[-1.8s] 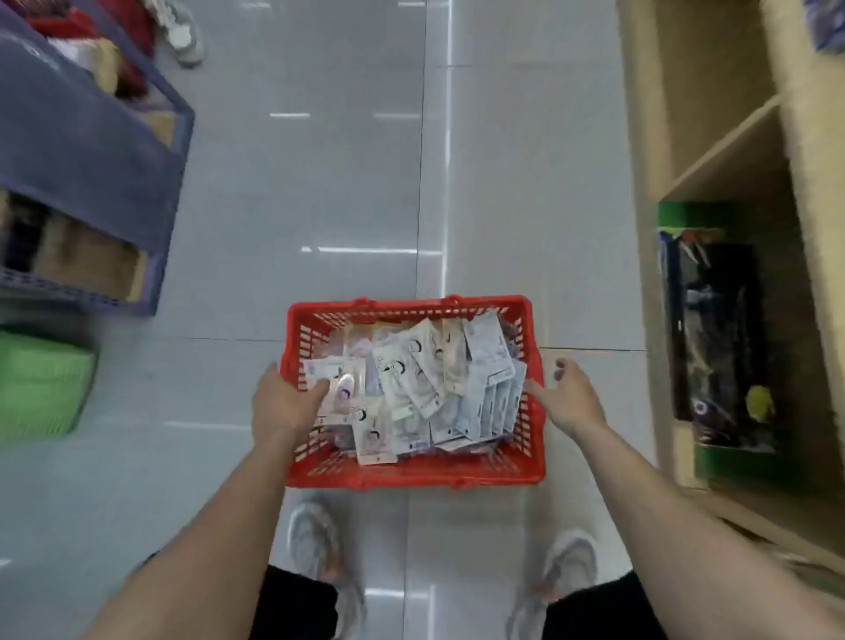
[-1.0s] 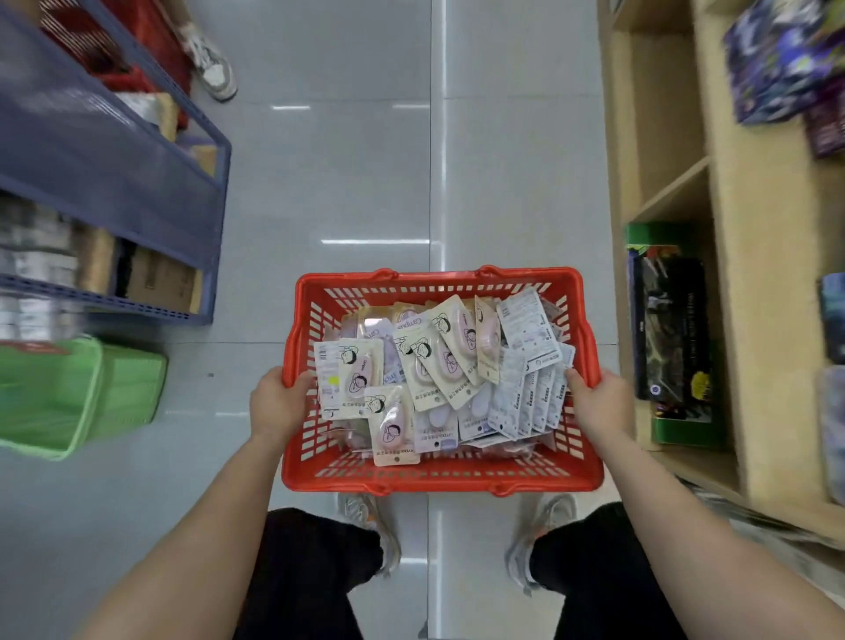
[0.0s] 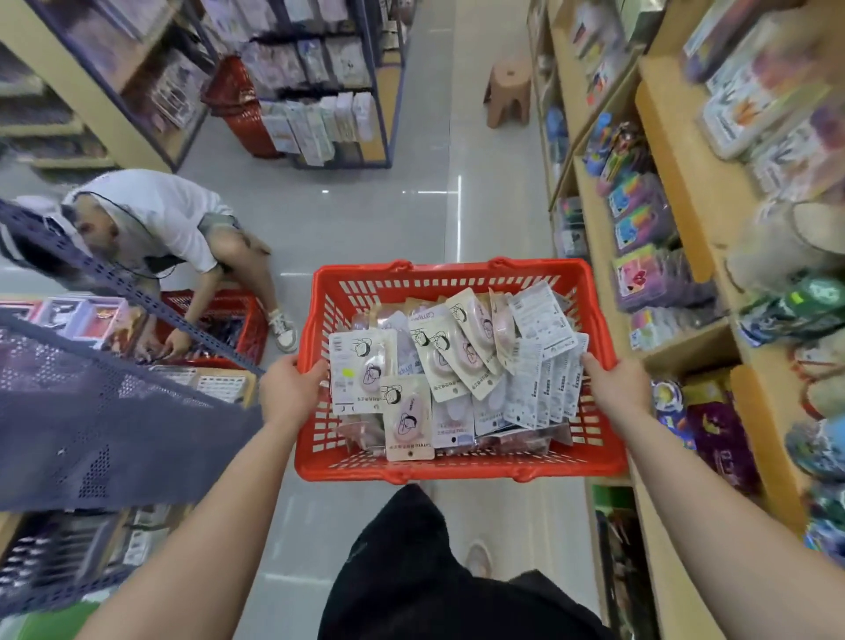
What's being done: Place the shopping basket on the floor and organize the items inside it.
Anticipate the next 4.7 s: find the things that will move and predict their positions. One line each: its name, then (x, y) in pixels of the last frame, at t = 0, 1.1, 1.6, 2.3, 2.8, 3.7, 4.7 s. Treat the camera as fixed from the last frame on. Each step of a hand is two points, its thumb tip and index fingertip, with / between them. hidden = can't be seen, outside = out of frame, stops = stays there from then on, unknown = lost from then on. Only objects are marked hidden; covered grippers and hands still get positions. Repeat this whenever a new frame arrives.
red plastic shopping basket: (457, 372) (481, 28) outside outside outside outside (429, 81)
left hand: (324, 357)/(314, 366) (406, 20)/(405, 25) outside outside outside outside (425, 94)/(427, 101)
right hand: (588, 353)/(588, 366) (551, 7)/(554, 14) outside outside outside outside (426, 58)/(429, 61)

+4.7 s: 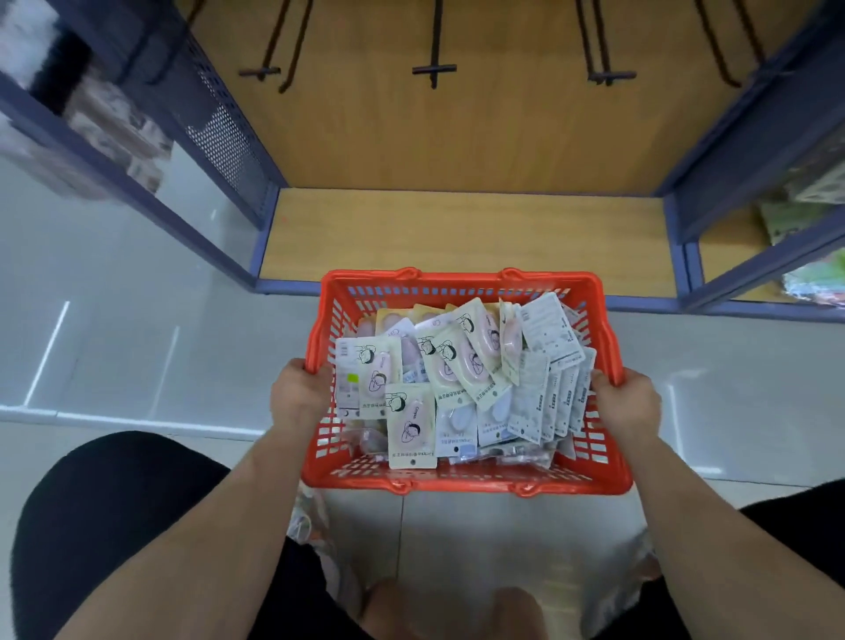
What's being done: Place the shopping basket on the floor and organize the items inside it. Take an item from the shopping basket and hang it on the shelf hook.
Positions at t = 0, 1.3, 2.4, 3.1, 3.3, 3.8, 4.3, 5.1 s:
red plastic shopping basket: (466, 383) (462, 399) stops
pink correction tape pack: hidden hidden hidden (404, 307) (387, 302) (381, 250) (433, 261) (449, 320)
pink correction tape pack: (510, 342) (484, 357) (478, 351) (475, 357) (463, 354) (466, 330) (479, 339) (482, 285)
pink correction tape pack: (481, 335) (481, 335) (444, 339) (443, 336) (427, 333) (391, 349) (436, 378) (429, 305)
pink correction tape pack: (444, 360) (421, 386) (419, 366) (404, 357) (390, 355) (385, 323) (423, 318) (413, 284)
left hand: (326, 364)/(318, 372) (430, 368)/(424, 361) (429, 339)/(406, 324) (411, 328)/(396, 322) (397, 328)/(378, 319) (391, 284)/(378, 275) (462, 311)/(419, 274) (451, 300)/(398, 262)
right hand: (594, 370)/(595, 382) (458, 367)/(481, 320) (459, 367)/(479, 320) (472, 345)/(471, 333) (452, 342)/(454, 324) (455, 301)/(445, 284) (478, 311)/(464, 293) (482, 320)/(491, 273)

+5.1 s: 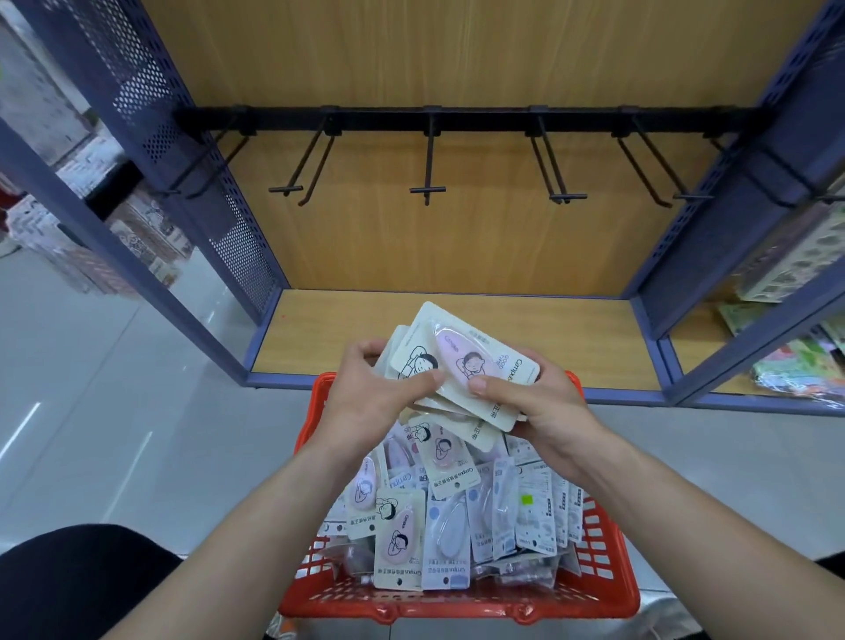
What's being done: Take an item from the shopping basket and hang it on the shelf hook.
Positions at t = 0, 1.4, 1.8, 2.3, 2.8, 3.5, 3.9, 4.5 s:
pink correction tape pack: (442, 396) (495, 522) (487, 501) (524, 429) (530, 456) (490, 417) (320, 550) outside
pink correction tape pack: (473, 363) (461, 423) (438, 415) (402, 375) (443, 399) (408, 341) (348, 333) (169, 330)
pink correction tape pack: (425, 362) (470, 466) (449, 451) (410, 397) (447, 411) (418, 350) (369, 337) (210, 336)
pink correction tape pack: (407, 363) (476, 481) (463, 411) (430, 357) (462, 387) (441, 317) (398, 302) (229, 307)
left hand: (444, 375)/(394, 342) (475, 425)/(467, 404) (468, 419)/(450, 386) (428, 389)/(403, 348) (484, 418)/(460, 379) (450, 352)/(427, 326) (383, 321)/(351, 283) (197, 312)/(186, 289)
right hand: (474, 392)/(480, 352) (474, 366)/(495, 345) (492, 421)/(483, 391) (516, 370)/(520, 345) (486, 355)/(510, 351) (490, 325)/(491, 315) (418, 364)/(445, 324) (295, 309)/(304, 306)

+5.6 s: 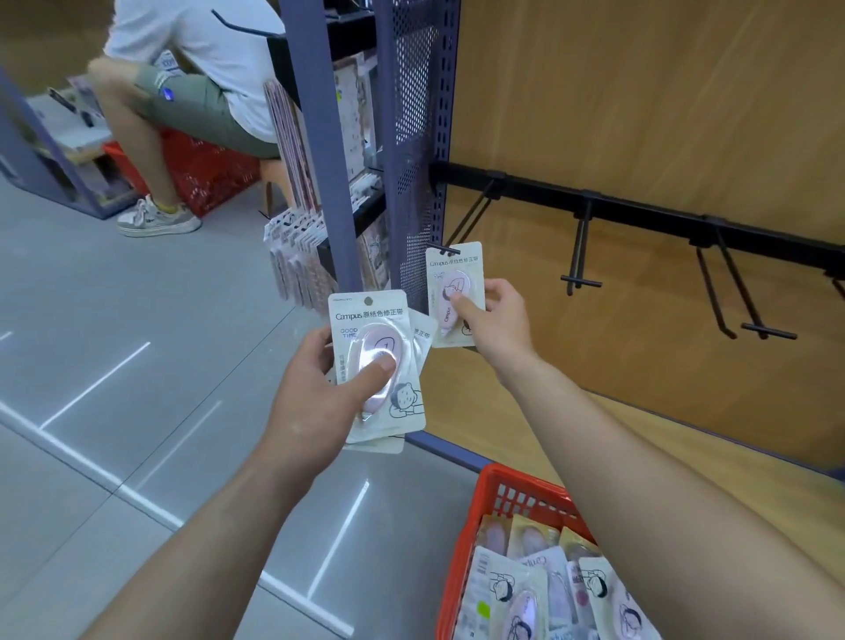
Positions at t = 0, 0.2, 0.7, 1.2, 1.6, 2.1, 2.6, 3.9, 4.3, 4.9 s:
pink correction tape pack: (456, 294) (476, 269) stops
pink correction tape pack: (376, 364) (377, 361) (402, 355) (465, 324) (463, 298) (463, 288) (466, 275) stops
pink correction tape pack: (383, 377) (381, 375) (403, 374) (368, 363) (362, 363) (370, 361) (386, 352) (459, 286) (460, 279) (460, 279)
pink correction tape pack: (413, 346) (413, 342) (437, 335) (398, 325) (392, 323) (397, 323) (369, 355) (377, 348) (417, 318) (435, 292)
left hand: (386, 357)/(368, 335) (385, 352)/(366, 326) (419, 349)/(395, 327) (371, 350)/(359, 313) (369, 349)/(354, 318) (372, 352)/(358, 318) (398, 351)/(362, 307) (372, 353)/(352, 336) (409, 323)/(401, 307) (427, 293)/(426, 276)
right hand: (453, 293)/(466, 290) (459, 303)/(493, 293) (409, 381)/(421, 375) (469, 344)/(477, 339) (464, 314)/(477, 309) (460, 306)/(482, 309) (409, 345)/(420, 344) (470, 285)/(484, 293) (477, 348)/(491, 347) (502, 381)/(515, 381)

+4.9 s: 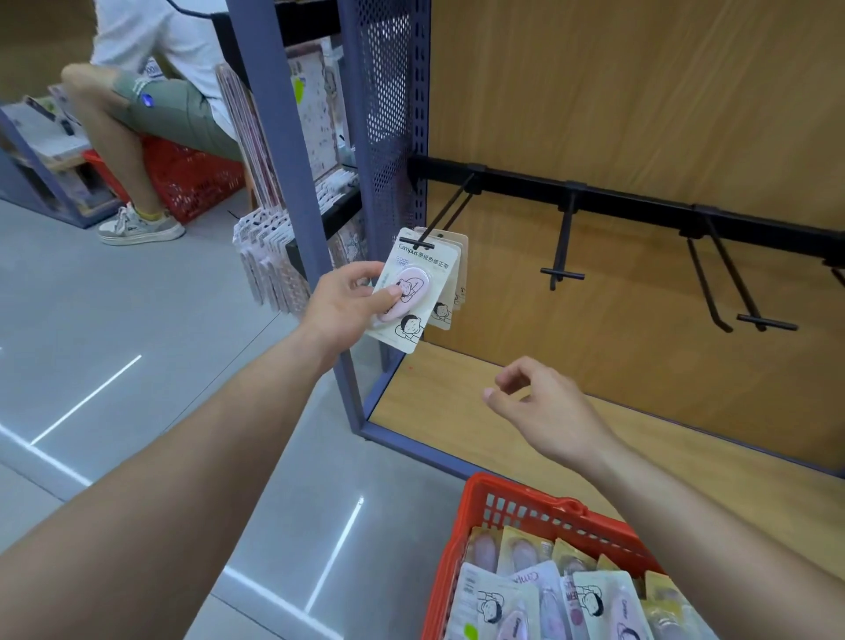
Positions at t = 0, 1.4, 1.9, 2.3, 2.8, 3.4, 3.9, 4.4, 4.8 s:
pink correction tape pack: (411, 290) (427, 280) stops
pink correction tape pack: (613, 610) (613, 610) (611, 636) (633, 623) (648, 628) outside outside (641, 639) (609, 589)
pink correction tape pack: (507, 614) (507, 614) outside (512, 616) outside outside outside outside (612, 605)
correction tape pack with green sticker: (467, 610) (467, 610) outside outside outside outside outside outside outside
left hand: (401, 291)/(400, 274) outside/(523, 578) outside/(504, 551) (518, 625)/(509, 581) outside/(567, 598) outside/(613, 630) outside outside outside/(610, 616)
right hand: (482, 384)/(497, 384) (663, 637)/(680, 627) outside/(648, 634) outside/(654, 625) outside outside outside outside/(723, 621) outside/(728, 615)

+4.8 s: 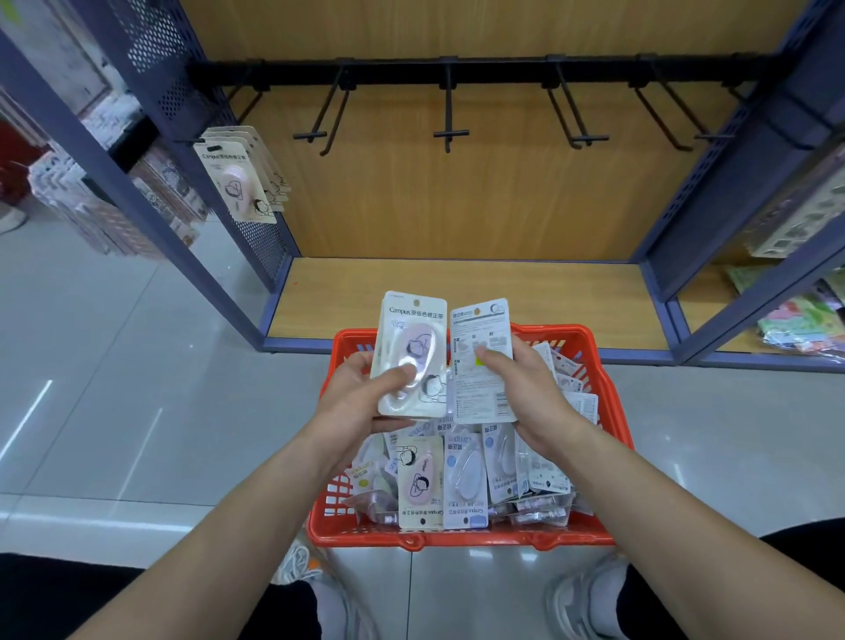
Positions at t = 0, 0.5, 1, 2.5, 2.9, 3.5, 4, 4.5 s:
pink correction tape pack: (411, 355) (422, 364) (404, 362) (324, 352) (340, 335) (144, 273) (129, 271) (149, 263)
pink correction tape pack: (401, 358) (411, 360) (395, 362) (345, 325) (356, 292) (153, 234) (131, 231) (146, 227)
correction tape pack with green sticker: (482, 362) (462, 367) (447, 372) (317, 321) (323, 291) (121, 235) (98, 230) (112, 232)
pink correction tape pack: (420, 483) (420, 483) (420, 483) (434, 340) (414, 343) (241, 220) (221, 186) (181, 182)
left hand: (412, 374)/(400, 363) (444, 377)/(423, 340) (454, 380)/(431, 354) (344, 348)/(326, 328) (359, 335)/(330, 307) (166, 273)/(131, 252) (150, 266)/(116, 248) (164, 258)/(138, 245)
right hand: (470, 341)/(462, 334) (449, 358)/(459, 341) (443, 364)/(457, 346) (448, 357)/(461, 305) (408, 382)/(420, 344) (260, 237)/(264, 223) (240, 199)/(245, 191) (189, 259)/(183, 258)

